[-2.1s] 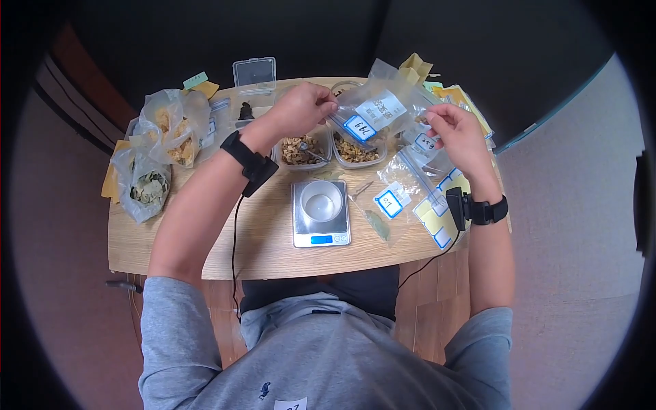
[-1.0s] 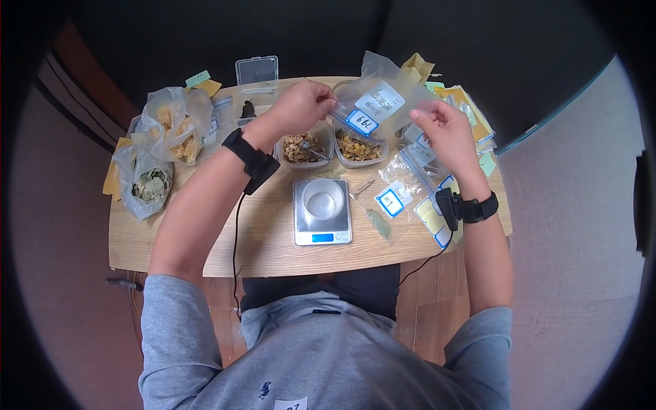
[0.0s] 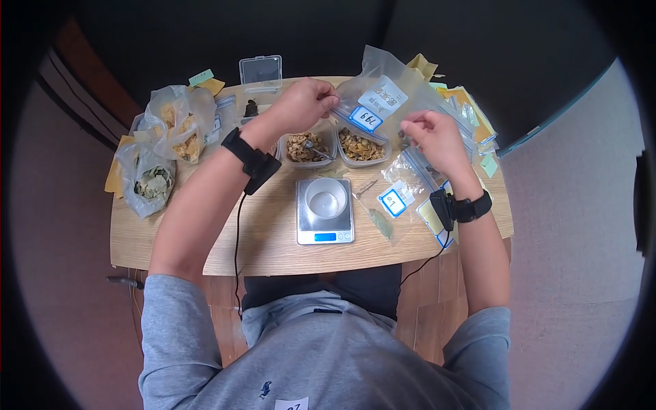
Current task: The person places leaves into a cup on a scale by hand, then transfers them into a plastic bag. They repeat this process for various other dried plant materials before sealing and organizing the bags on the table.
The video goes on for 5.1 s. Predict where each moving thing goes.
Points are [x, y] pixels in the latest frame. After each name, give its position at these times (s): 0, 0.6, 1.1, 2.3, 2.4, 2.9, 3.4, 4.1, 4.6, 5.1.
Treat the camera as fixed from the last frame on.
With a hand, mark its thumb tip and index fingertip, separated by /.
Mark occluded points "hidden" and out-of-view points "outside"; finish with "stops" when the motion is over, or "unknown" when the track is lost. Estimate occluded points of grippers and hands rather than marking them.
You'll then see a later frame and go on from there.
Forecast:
clear zip bag labeled 79g: [382, 97] [383, 93] [365, 99] [197, 244] [200, 238] [212, 213] [199, 210] stops
clear zip bag labeled 0.9: [396, 198] [396, 198] [396, 198] [396, 198] [396, 198] [396, 198] [396, 198] [398, 202] [435, 187] [277, 265]
left hand: [337, 100]/[334, 103] [339, 97]/[335, 100] [306, 85]/[306, 87] [194, 194]/[195, 187] [194, 182]/[195, 174] [209, 232]/[199, 199] [217, 230]/[212, 191] [252, 232]/[246, 199] [279, 250]/[275, 227] [266, 273]/[277, 282]
right hand: [404, 123]/[404, 122] [395, 130]/[396, 130] [412, 97]/[415, 91] [218, 246]/[232, 252] [216, 237]/[228, 247] [234, 248]/[252, 244] [450, 170]/[456, 163] [435, 186]/[440, 190] [442, 203]/[452, 212] [271, 289]/[299, 292]

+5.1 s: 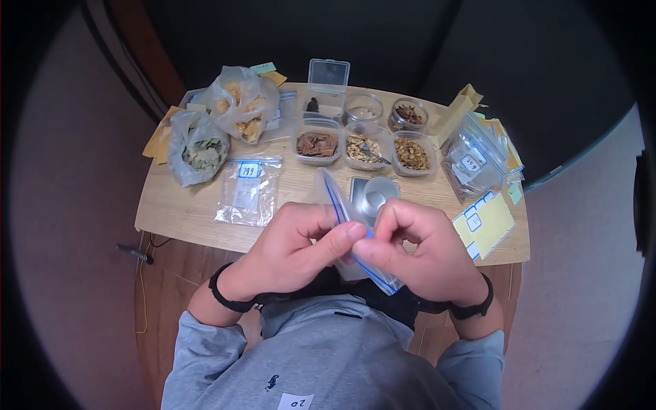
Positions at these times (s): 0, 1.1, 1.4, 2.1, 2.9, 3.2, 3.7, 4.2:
clear zip bag labeled 0.9: [354, 234] [287, 187] [257, 163] [189, 131] [180, 125] [168, 120] [178, 131] [182, 123]
left hand: [359, 231]/[357, 247] [249, 171]/[261, 151] [211, 148]/[232, 135] [164, 152]/[190, 159] [170, 153]/[174, 162] [156, 153]/[159, 161] [156, 156]/[158, 162] [159, 159]/[160, 166]
right hand: [360, 247]/[382, 254] [319, 241]/[327, 206] [289, 196]/[291, 187] [191, 122]/[202, 126] [169, 108]/[179, 109] [153, 99]/[167, 98] [164, 116]/[177, 107] [172, 120]/[184, 112]

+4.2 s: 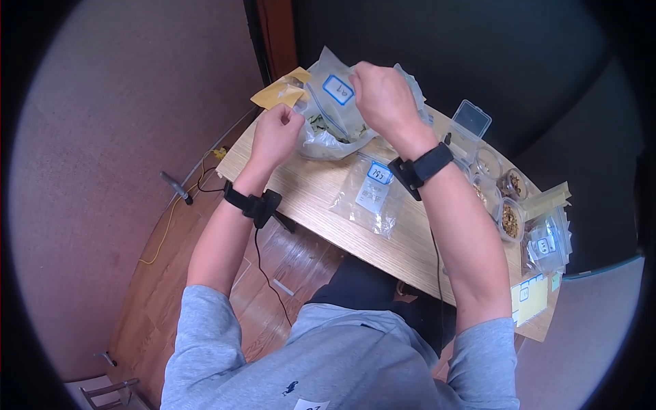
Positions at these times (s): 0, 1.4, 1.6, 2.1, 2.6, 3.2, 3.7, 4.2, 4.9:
clear zip bag labeled 0.9: [337, 94] [378, 193] [384, 194] [379, 197] [368, 210] [364, 208] [357, 209] [376, 195] [378, 202]
small green bay leaf: hidden hidden [393, 180] [386, 188] [380, 196] [371, 160] [363, 129] hidden hidden
left hand: [297, 117]/[293, 125] [361, 170]/[353, 167] [366, 177]/[363, 162] [381, 168]/[393, 156] [376, 184]/[378, 183] [365, 185]/[372, 181] [363, 184]/[371, 177] [374, 176]/[375, 149] [374, 223]/[373, 172]
right hand: [346, 90]/[360, 89] [395, 202]/[396, 207] [397, 211]/[415, 195] [391, 206]/[417, 182] [391, 190]/[387, 182] [392, 188]/[393, 186] [367, 123]/[371, 124] [398, 181]/[405, 181] [404, 176]/[404, 173]

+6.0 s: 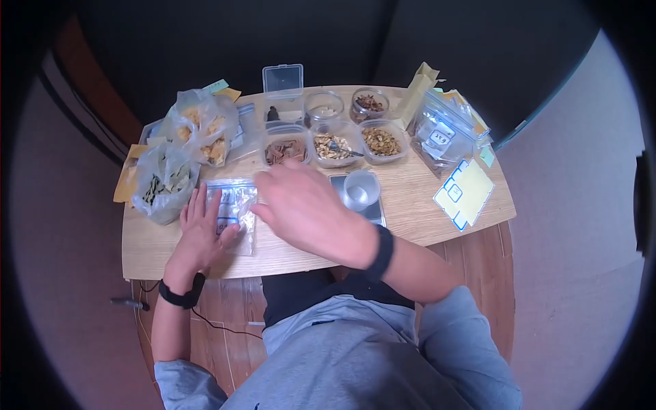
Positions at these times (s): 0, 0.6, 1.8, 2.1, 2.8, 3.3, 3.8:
clear zip bag labeled 25g: [442, 136] [439, 135] [434, 146] [437, 152] [374, 220] [337, 262] [370, 268]
left hand: [234, 228]/[216, 191] [278, 179]/[273, 149] [336, 183]/[334, 163] [346, 189]/[346, 168] [398, 229]/[397, 247] [324, 282]/[313, 286] [373, 338]/[357, 195]
right hand: [256, 210]/[268, 190] [465, 134]/[472, 125] [460, 133]/[458, 137] [463, 142]/[459, 147] [405, 266]/[429, 258] [362, 259]/[371, 268] [396, 235]/[403, 242]

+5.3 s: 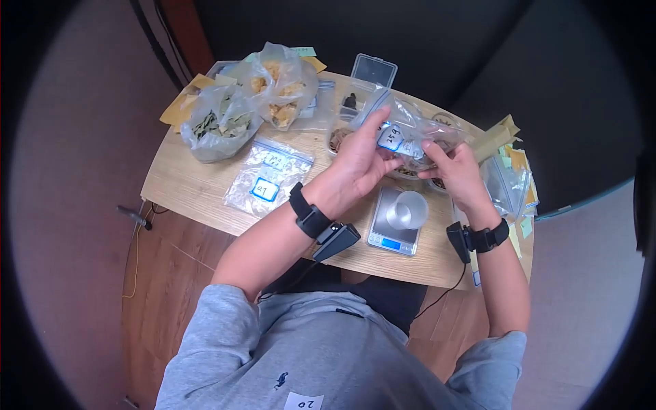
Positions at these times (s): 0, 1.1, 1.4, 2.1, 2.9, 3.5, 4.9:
clear zip bag labeled 25g: [410, 136] [374, 120] [371, 114] [370, 113] [370, 105] [375, 99] [259, 189]
left hand: [384, 107]/[394, 111] [337, 100]/[336, 83] [348, 104]/[351, 101] [341, 103]/[340, 105] [339, 96]/[339, 100] [340, 86]/[341, 88] [251, 140]/[251, 141]
right hand: [425, 140]/[420, 136] [392, 113]/[404, 111] [391, 110]/[406, 102] [405, 132]/[411, 129] [406, 110]/[408, 116] [419, 99]/[418, 106] [296, 213]/[298, 218]

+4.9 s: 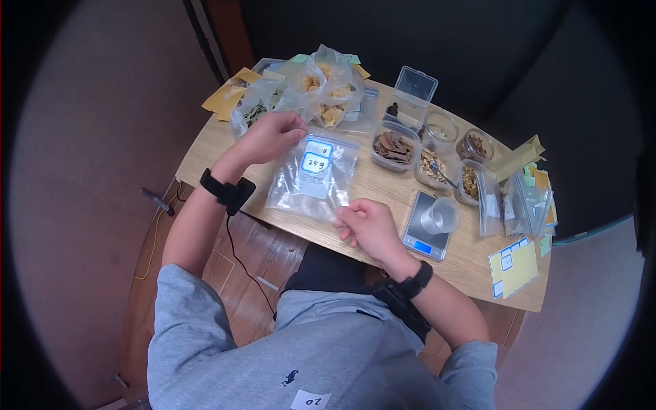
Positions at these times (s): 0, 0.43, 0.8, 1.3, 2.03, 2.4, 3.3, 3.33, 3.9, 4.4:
clear zip bag labeled 25g: [314, 176] [317, 178] [331, 180] stops
clear zip bag labeled 18g: [490, 205] [490, 205] [490, 205] [488, 203] [521, 208] [519, 203] [411, 167] [409, 167] [496, 115] [491, 119]
left hand: [302, 134]/[301, 135] [305, 137]/[311, 126] [336, 185]/[339, 153] [342, 192]/[339, 153] [432, 194]/[438, 164] [501, 187]/[512, 156] [432, 154]/[417, 162] [432, 154]/[416, 160] [519, 90]/[513, 98] [487, 85]/[481, 71]
right hand: [340, 207]/[339, 212] [323, 211]/[326, 227] [327, 211]/[330, 228] [490, 237]/[503, 231] [549, 208]/[540, 210] [566, 203]/[553, 202] [451, 148]/[436, 154] [451, 148]/[437, 153] [503, 156]/[492, 144] [508, 144]/[505, 141]

